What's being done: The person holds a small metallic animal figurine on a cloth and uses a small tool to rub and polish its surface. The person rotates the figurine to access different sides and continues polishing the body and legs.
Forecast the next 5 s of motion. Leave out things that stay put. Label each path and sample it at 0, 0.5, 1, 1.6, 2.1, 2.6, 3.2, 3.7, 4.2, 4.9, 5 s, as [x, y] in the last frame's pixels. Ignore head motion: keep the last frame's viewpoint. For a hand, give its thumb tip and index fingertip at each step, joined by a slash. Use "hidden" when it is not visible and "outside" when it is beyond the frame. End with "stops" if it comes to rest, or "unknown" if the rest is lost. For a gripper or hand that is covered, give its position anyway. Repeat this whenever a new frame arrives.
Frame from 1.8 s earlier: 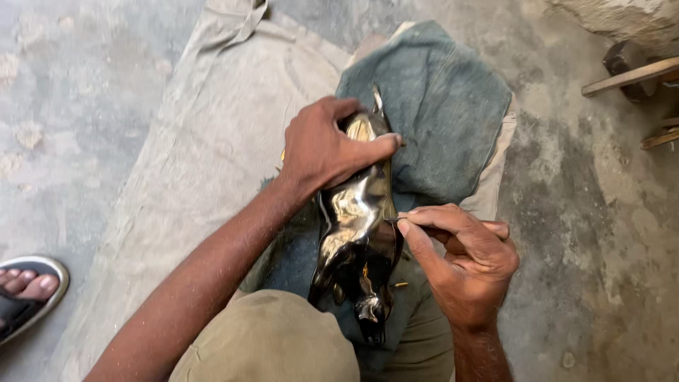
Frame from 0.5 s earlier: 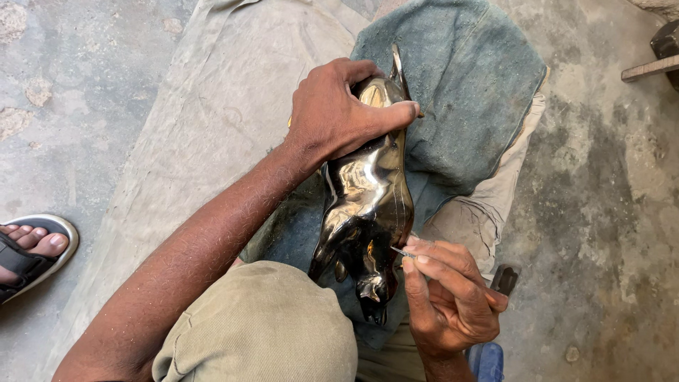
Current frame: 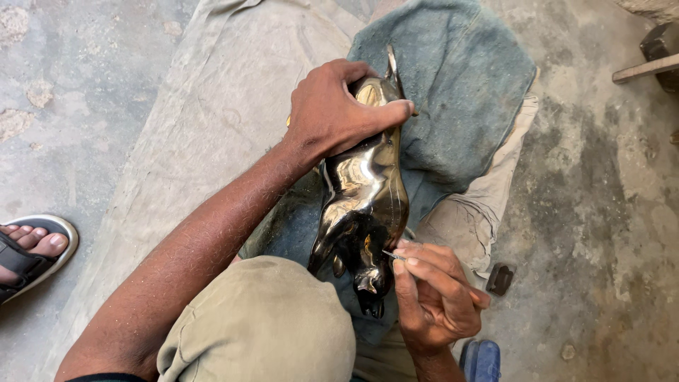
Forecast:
shiny dark metal bull figurine: [364, 188] [279, 185] [359, 189] [367, 181] [370, 188] [367, 185] [365, 186] [359, 183] stops
small thin pointed metal tool: [399, 257] [380, 270] [424, 243] [409, 222] [405, 216] [400, 207] [398, 222] [391, 214] [386, 220] [376, 242] [373, 245]
left hand: [403, 115]/[371, 81] [249, 109]/[236, 107] [399, 151]/[382, 108] [436, 118]/[445, 106] [441, 128]/[448, 103] [437, 126]/[447, 103] [436, 123]/[446, 104] [425, 115]/[431, 90] stops
right hand: [398, 260]/[407, 263] [379, 262]/[387, 250] [416, 262]/[453, 246] [412, 232]/[431, 219] [405, 220]/[422, 213] [399, 214]/[416, 208] [401, 222]/[416, 218] [388, 222]/[407, 214] [388, 227]/[401, 224] [378, 245]/[394, 247] [377, 249]/[393, 252]

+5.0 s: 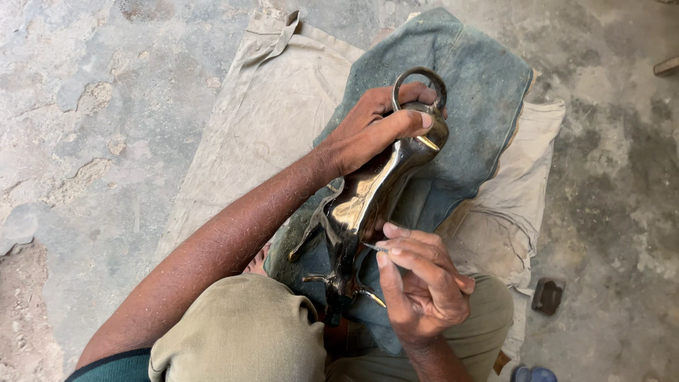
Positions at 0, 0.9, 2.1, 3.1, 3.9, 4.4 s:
shiny dark metal bull figurine: [367, 195] [368, 198] [365, 198] [364, 196] [349, 196] [328, 231]
small thin pointed metal tool: [379, 248] [399, 206] [394, 218] [387, 242] [439, 208] [380, 275]
left hand: [420, 124]/[434, 103] [419, 129]/[433, 112] [414, 131]/[431, 114] [419, 128]/[430, 108] [363, 159]/[357, 101] [337, 205]/[296, 145]
right hand: [385, 253]/[396, 253] [401, 212]/[415, 204] [395, 228]/[409, 219] [390, 243]/[405, 242] [442, 217]/[448, 206] [385, 276]/[406, 271]

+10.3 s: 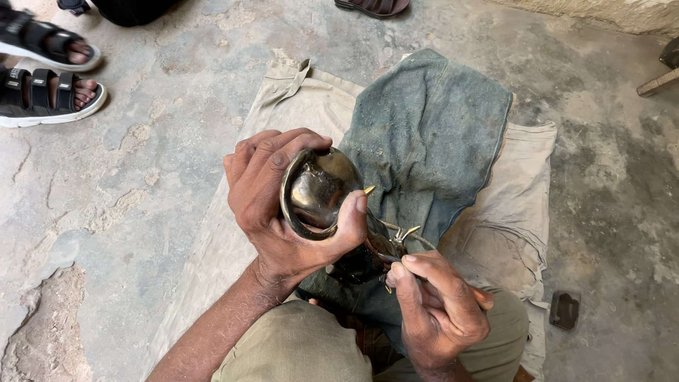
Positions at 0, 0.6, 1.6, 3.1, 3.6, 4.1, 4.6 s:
shiny dark metal bull figurine: [348, 218] [348, 217] [322, 211] [348, 207] stops
small thin pointed metal tool: [395, 259] [389, 255] [392, 350] [352, 213] [350, 211] stops
left hand: [357, 193]/[324, 146] [359, 195]/[325, 147] [295, 155]/[286, 126] [319, 128]/[343, 126] [320, 130]/[349, 128] stops
right hand: [400, 266]/[412, 254] [393, 262]/[405, 254] [383, 359]/[369, 346] [362, 215]/[363, 199] [358, 213]/[360, 197] stops

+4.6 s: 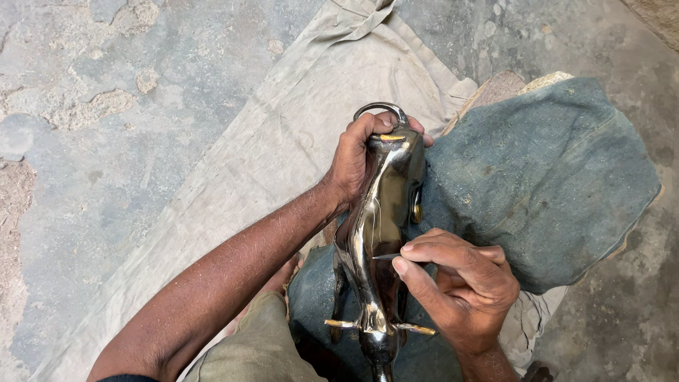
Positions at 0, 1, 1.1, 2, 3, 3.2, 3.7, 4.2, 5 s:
shiny dark metal bull figurine: [380, 226] [378, 228] [377, 228] [377, 228] [377, 228] [377, 229] [354, 226] [431, 313] [439, 276]
small thin pointed metal tool: [390, 256] [397, 262] [395, 253] [394, 247] [397, 273] [397, 279] [415, 307] outside [485, 344]
left hand: [386, 121]/[419, 131] [384, 121]/[417, 131] [383, 122]/[417, 131] [382, 124]/[415, 132] [384, 122]/[417, 132] [382, 124]/[412, 131] [340, 87]/[386, 90] [544, 272]/[514, 261] [348, 328]/[366, 262]
right hand: [400, 261]/[414, 249] [405, 261]/[421, 248] [407, 256]/[419, 246] [404, 252]/[417, 238] [404, 273]/[418, 265] [405, 279]/[418, 271] [393, 300]/[417, 288] [384, 356]/[417, 367] [447, 356]/[494, 318]

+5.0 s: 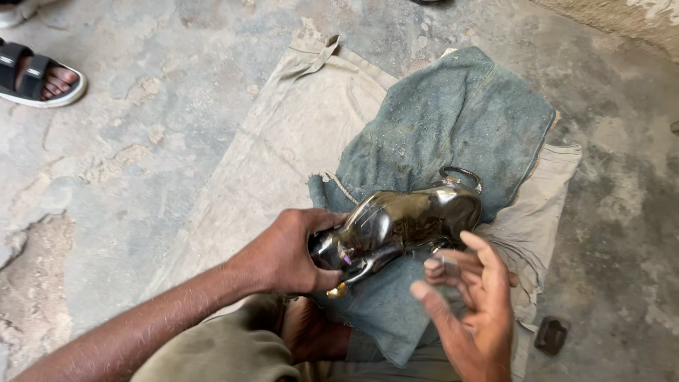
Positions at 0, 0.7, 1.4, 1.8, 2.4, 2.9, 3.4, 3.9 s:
small thin pointed metal tool: [451, 267] [384, 225] [380, 224] [379, 223] [381, 231] [382, 238] [385, 245] [385, 225]
left hand: [335, 277]/[345, 228] [342, 283]/[356, 224] [342, 288]/[359, 223] [342, 288]/[359, 226] [344, 286]/[359, 227] [346, 287]/[362, 226] [343, 287]/[359, 229] [344, 285]/[361, 221]
right hand: [422, 286]/[454, 245] [388, 235]/[393, 219] [386, 233]/[391, 219] [386, 232]/[390, 218] [391, 237]/[392, 224] [391, 242]/[394, 231] [393, 248]/[394, 238] [393, 231]/[398, 220]

